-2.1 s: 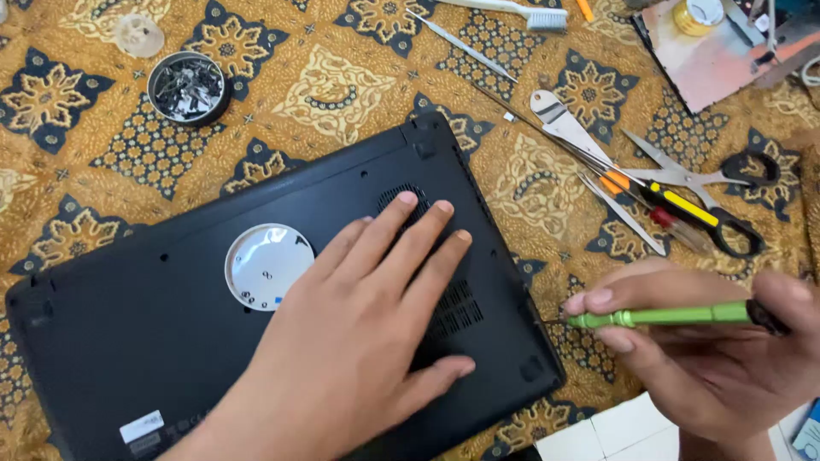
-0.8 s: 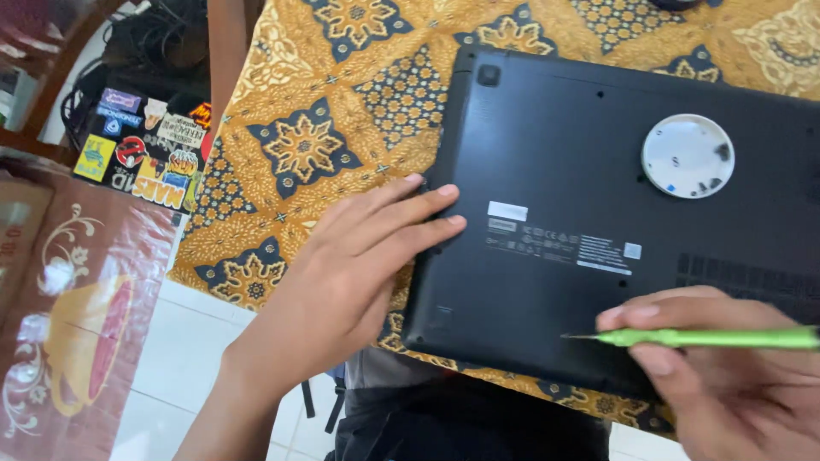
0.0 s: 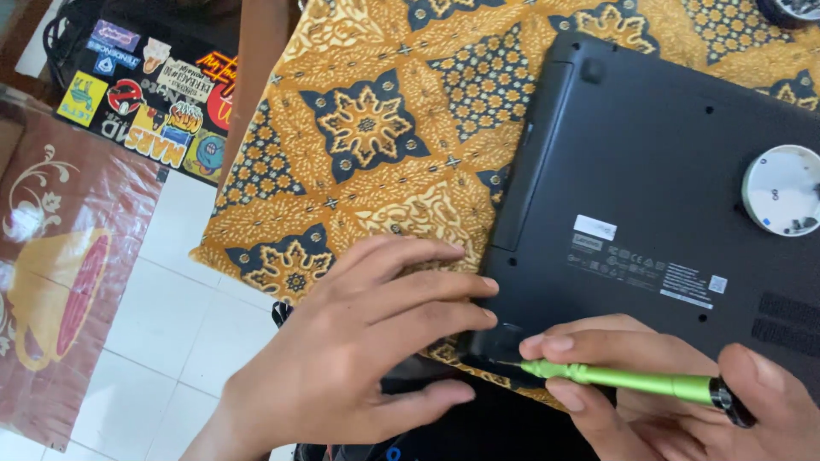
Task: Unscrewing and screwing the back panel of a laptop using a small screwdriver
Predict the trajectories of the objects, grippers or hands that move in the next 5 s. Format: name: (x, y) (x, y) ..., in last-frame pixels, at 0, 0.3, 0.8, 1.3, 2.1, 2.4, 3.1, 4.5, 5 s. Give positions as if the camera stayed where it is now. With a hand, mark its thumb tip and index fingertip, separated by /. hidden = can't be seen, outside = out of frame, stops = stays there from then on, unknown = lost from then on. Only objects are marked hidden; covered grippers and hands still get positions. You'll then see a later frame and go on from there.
green precision screwdriver: (628, 380) (605, 382) (556, 414) (526, 406) (540, 416) (557, 408) (531, 417) (548, 418) (541, 420)
left hand: (472, 385)/(489, 319) (468, 373)/(474, 330) (466, 363)/(478, 333) (470, 377)/(471, 338) (470, 380)/(477, 337) (468, 378)/(473, 338) (464, 381)/(471, 338) (472, 378)/(479, 335) (478, 372)/(487, 333)
right hand: (584, 373)/(627, 317) (653, 343)/(535, 363) (544, 437)/(504, 373) (505, 407)/(559, 426) (527, 419)/(523, 384) (522, 394)/(538, 380) (503, 399)/(563, 427) (502, 408)/(596, 430) (507, 416)/(607, 444)

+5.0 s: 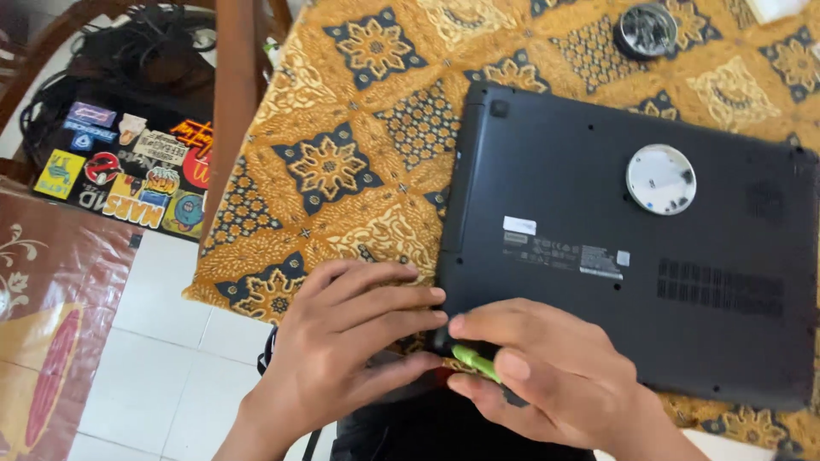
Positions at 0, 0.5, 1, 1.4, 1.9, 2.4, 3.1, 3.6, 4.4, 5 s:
green precision screwdriver: (480, 365) hidden hidden hidden hidden hidden hidden hidden (811, 269) outside
left hand: (440, 351)/(443, 318) (448, 351)/(447, 321) (447, 357)/(449, 325) (449, 358)/(450, 326) (449, 359)/(452, 331) (445, 357)/(452, 329) (450, 358)/(451, 329) (452, 363)/(452, 328) (455, 370)/(455, 319) (650, 215)/(674, 107)
right hand: (465, 380)/(508, 353) (473, 386)/(477, 372) (479, 380)/(504, 375) (456, 368)/(500, 372) (467, 377)/(482, 392) (466, 378)/(482, 400) (448, 373)/(477, 361) (468, 374)/(481, 372) (757, 268)/(756, 253) (789, 175)/(776, 168)

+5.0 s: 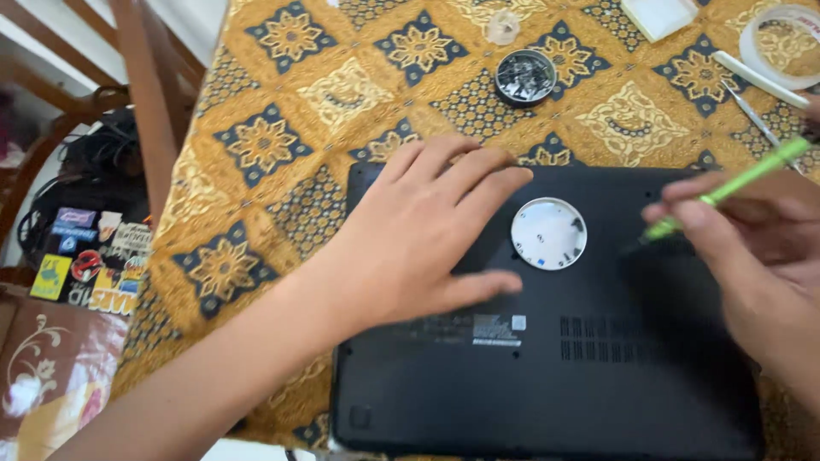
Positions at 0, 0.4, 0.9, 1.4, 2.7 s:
green precision screwdriver: (728, 190) (779, 293) outside outside (812, 250)
black laptop: (545, 307) (532, 329) (536, 309) (539, 294) (529, 259)
left hand: (515, 282)/(514, 174) (455, 233)/(411, 158) (474, 232)/(401, 198) (486, 212)/(408, 176) (444, 163)/(398, 118)
right hand: (691, 203)/(680, 195) (766, 397)/(777, 379) (658, 417)/(754, 385) (703, 353)/(745, 397) (711, 302)/(758, 327)

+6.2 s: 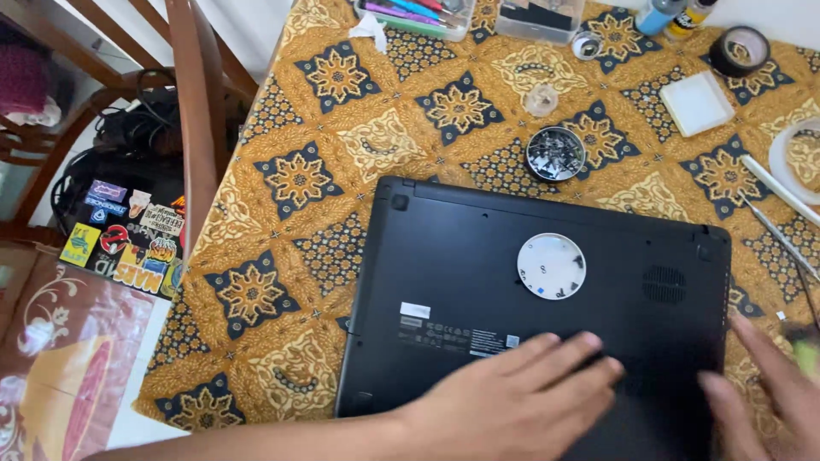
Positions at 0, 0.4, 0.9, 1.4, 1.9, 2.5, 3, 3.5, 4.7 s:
green precision screwdriver: (807, 362) (737, 323) (724, 302) (730, 301) (718, 302) (723, 301) (649, 310) (633, 317) (568, 299)
round white lid holding screws: (551, 266) (551, 266) (551, 266) (588, 288) (593, 279) (583, 280) stops
tiny black screw: hidden hidden hidden hidden hidden (621, 300) (538, 312) (528, 312) hidden
left hand: (580, 421)/(609, 401) (542, 399)/(543, 390) (560, 322)/(585, 237) (595, 336)/(599, 239) (554, 283)/(596, 247) (504, 231)/(544, 235) (533, 334)/(535, 294) (527, 311)/(524, 299) (513, 304)/(528, 287)
right hand: (684, 370)/(717, 307) (663, 342)/(696, 286) (722, 292)/(744, 300) (701, 300)/(802, 284) (678, 309)/(778, 276) (687, 302)/(798, 277) (620, 323)/(719, 281) (612, 324)/(705, 293) (554, 314)/(597, 285)

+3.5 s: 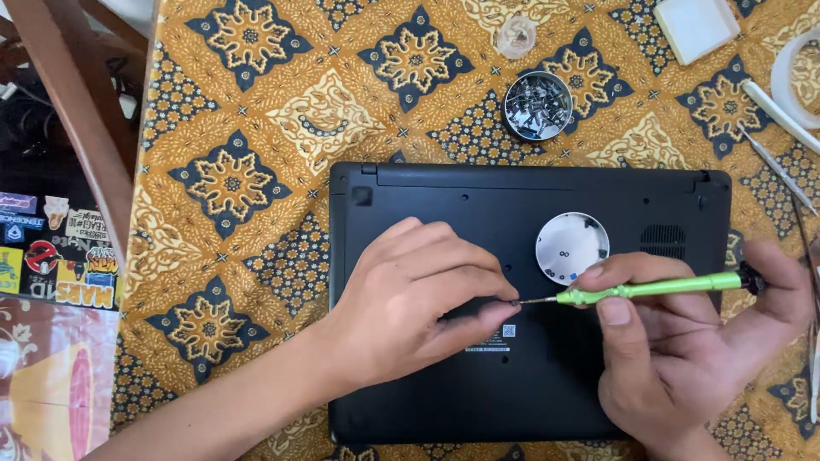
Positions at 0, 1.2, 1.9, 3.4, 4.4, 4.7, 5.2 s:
green precision screwdriver: (641, 289) (564, 287) (542, 290) (528, 288) (560, 293) (549, 292) (549, 280)
left hand: (517, 305)/(512, 289) (498, 286)/(513, 262) (479, 271)/(497, 257) (473, 265)/(487, 249) stops
right hand: (615, 297)/(731, 257) (547, 294)/(605, 283) (549, 294)/(570, 286) (529, 306)/(529, 299) (540, 292)/(599, 299) (534, 292)/(580, 305) (532, 290)/(585, 279)

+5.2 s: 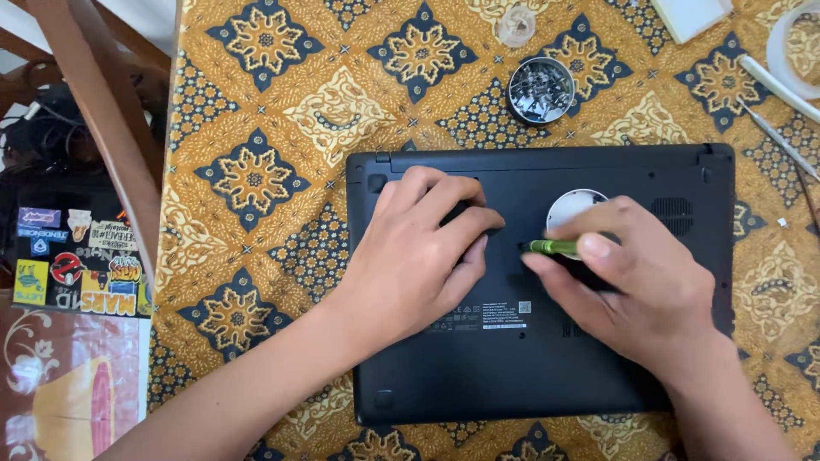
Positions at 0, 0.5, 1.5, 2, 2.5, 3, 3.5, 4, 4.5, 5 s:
green precision screwdriver: (557, 247) (564, 256) (555, 245) (573, 240) (562, 240) (620, 240) (739, 213) (720, 217) (706, 298) (667, 321)
tiny black screw: hidden hidden hidden hidden hidden hidden hidden (627, 211) (569, 272) (542, 303)
left hand: (483, 239)/(495, 221) (480, 239)/(494, 220) (480, 238)/(494, 220) (482, 235)/(498, 219) (482, 237)/(499, 218) (483, 235)/(502, 219) (491, 231)/(506, 214) (491, 229)/(506, 212) (534, 280)/(528, 234) (549, 297)/(540, 268)
right hand: (542, 262)/(591, 236) (551, 263)/(583, 253) (533, 264)/(591, 228) (554, 258)/(608, 227) (553, 263)/(594, 227) (582, 244)/(595, 214) (686, 223)/outside (670, 232)/outside (714, 294)/(682, 269) (634, 338)/(608, 288)

